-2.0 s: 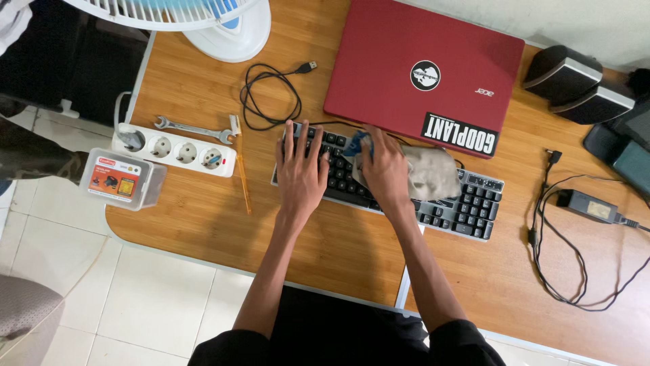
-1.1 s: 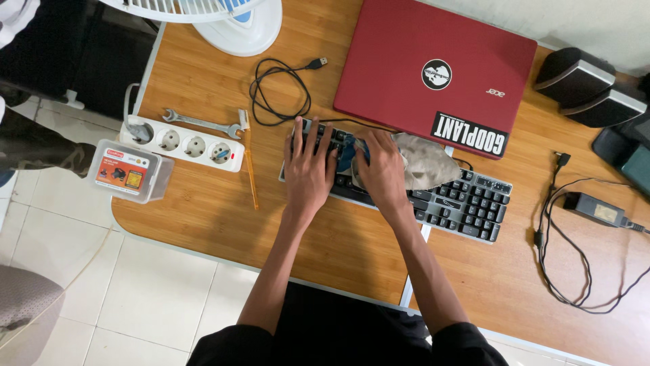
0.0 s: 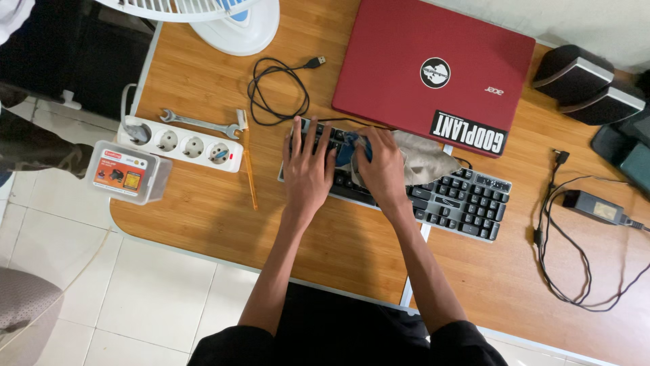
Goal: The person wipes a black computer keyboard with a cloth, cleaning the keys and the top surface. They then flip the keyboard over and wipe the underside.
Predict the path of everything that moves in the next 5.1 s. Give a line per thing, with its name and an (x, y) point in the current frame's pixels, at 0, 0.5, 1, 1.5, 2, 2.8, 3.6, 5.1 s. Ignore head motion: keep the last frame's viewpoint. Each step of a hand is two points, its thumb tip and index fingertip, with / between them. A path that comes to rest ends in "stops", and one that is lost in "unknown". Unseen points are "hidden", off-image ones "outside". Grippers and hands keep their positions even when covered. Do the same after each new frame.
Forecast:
grey and blue cloth: (398, 160) (396, 159) (420, 172) (422, 176) (439, 188) (443, 202) (439, 208) (464, 224)
left hand: (334, 149)/(328, 124) (333, 148)/(326, 124) (333, 148)/(328, 125) (337, 152)/(330, 123) (338, 152)/(331, 124) (378, 190)/(380, 161) (382, 190)/(383, 159) (382, 190)/(385, 160)
right hand: (360, 143)/(361, 134) (356, 149)/(354, 134) (387, 176)/(376, 162) (362, 172)/(370, 147) (406, 187)/(409, 166) (415, 223)/(418, 214) (408, 231)/(411, 218) (446, 239)/(453, 231)

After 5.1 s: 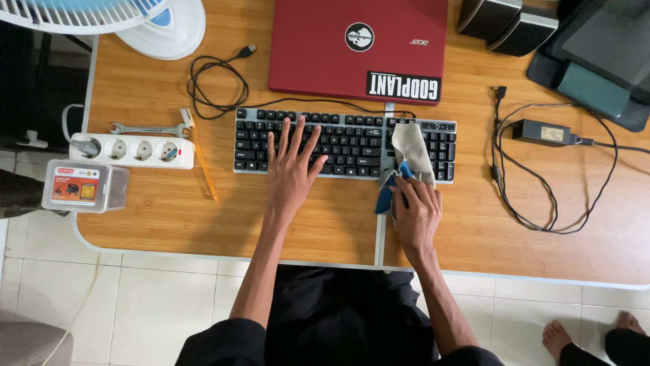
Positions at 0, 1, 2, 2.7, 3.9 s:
grey and blue cloth: (406, 169) (386, 170) (370, 167) (350, 165) (332, 167)
left hand: (327, 158)/(319, 127) (326, 157)/(318, 126) (324, 158)/(317, 127) (289, 155)/(281, 127) (285, 157)/(276, 128)
right hand: (394, 187)/(398, 178) (358, 186)/(358, 179) (339, 186)/(337, 180) (316, 184)/(316, 178) (301, 185)/(300, 179)

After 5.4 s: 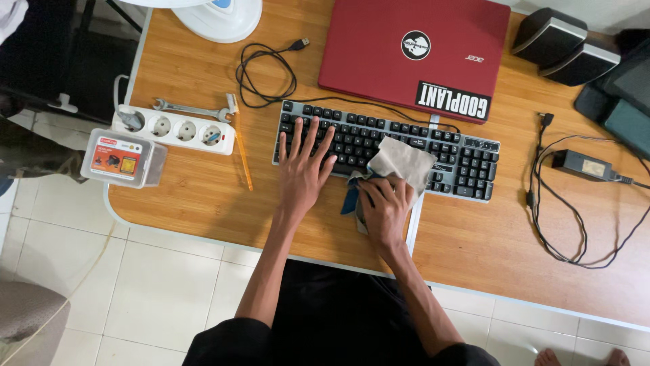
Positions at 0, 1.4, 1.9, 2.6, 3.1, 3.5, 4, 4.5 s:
grey and blue cloth: (390, 177) (401, 163) (390, 146) (400, 146) (394, 142) (415, 149) (420, 151) (392, 136)
right hand: (361, 189)/(362, 181) (370, 165)/(371, 148) (346, 142)/(347, 122) (365, 132)/(366, 117) (352, 131)/(356, 114) (382, 136)/(389, 118) (392, 144)/(399, 123) (352, 132)/(344, 114)

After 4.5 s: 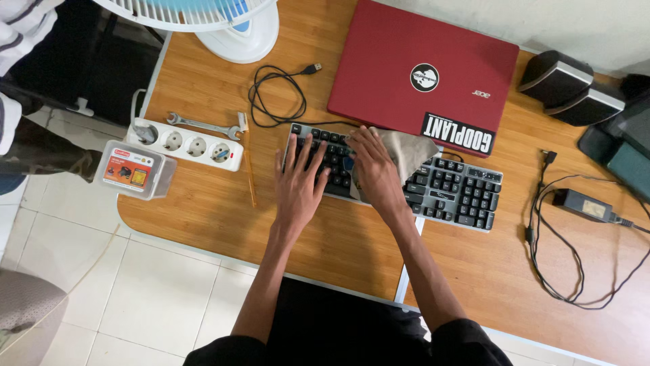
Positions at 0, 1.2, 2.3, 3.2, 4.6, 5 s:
grey and blue cloth: (392, 160) (384, 154) (379, 158) (378, 153) (334, 133) (334, 136)
left hand: (328, 169)/(324, 144) (325, 164)/(319, 137) (325, 163)/(318, 138) (325, 165)/(317, 138) (305, 166)/(285, 132) (304, 167)/(286, 133)
right hand: (354, 153)/(347, 135) (348, 146)/(349, 139) (352, 143)/(347, 117) (358, 143)/(352, 115) (306, 129)/(305, 115) (306, 134)/(303, 118)

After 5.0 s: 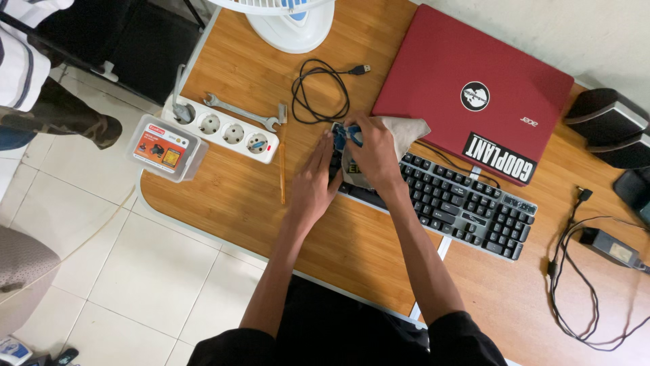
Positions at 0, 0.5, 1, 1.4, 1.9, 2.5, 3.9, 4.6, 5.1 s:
grey and blue cloth: (378, 145) (376, 142) (378, 141) (375, 143) (374, 144) (366, 136) (371, 144) (367, 155) (369, 165)
left hand: (340, 171)/(329, 134) (340, 168)/(329, 132) (340, 172)/(328, 134) (339, 169)/(326, 135) (338, 170)/(326, 135) (343, 181)/(321, 145) (336, 187)/(318, 152) (323, 188)/(318, 151) (326, 187)/(320, 152)
right hand: (349, 139)/(349, 122) (348, 139)/(350, 121) (348, 133)/(351, 119) (347, 141)/(348, 123) (347, 142)/(347, 122) (336, 149)/(328, 131) (340, 148)/(333, 124) (330, 170)/(325, 144) (345, 187)/(332, 157)

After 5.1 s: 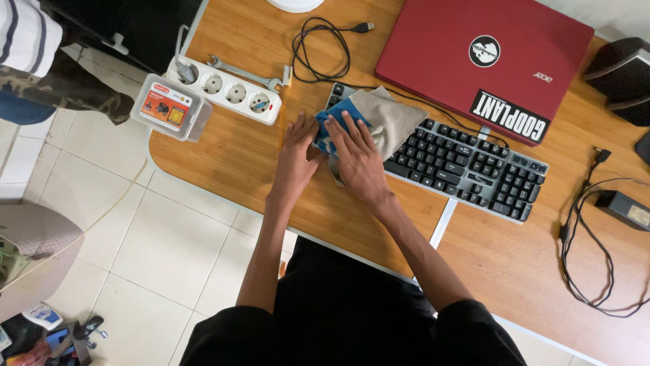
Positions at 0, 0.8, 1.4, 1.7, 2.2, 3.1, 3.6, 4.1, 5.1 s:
grey and blue cloth: (369, 128) (424, 153) (446, 168) (464, 175) (458, 173) (476, 182) (482, 186) (448, 170) (423, 163)
left hand: (327, 154)/(319, 118) (374, 146)/(383, 122) (395, 149)/(388, 126) (395, 151)/(393, 126) (395, 152)/(393, 125) (394, 153)/(393, 127) (395, 153)/(394, 126) (393, 151)/(391, 125) (387, 185)/(403, 171)
right hand: (345, 153)/(331, 121) (384, 182)/(386, 164) (411, 195)/(416, 186) (436, 204)/(442, 196) (429, 200)/(436, 189) (449, 201)/(457, 198) (464, 208)/(472, 205) (410, 190)/(415, 184) (432, 155)/(433, 140)

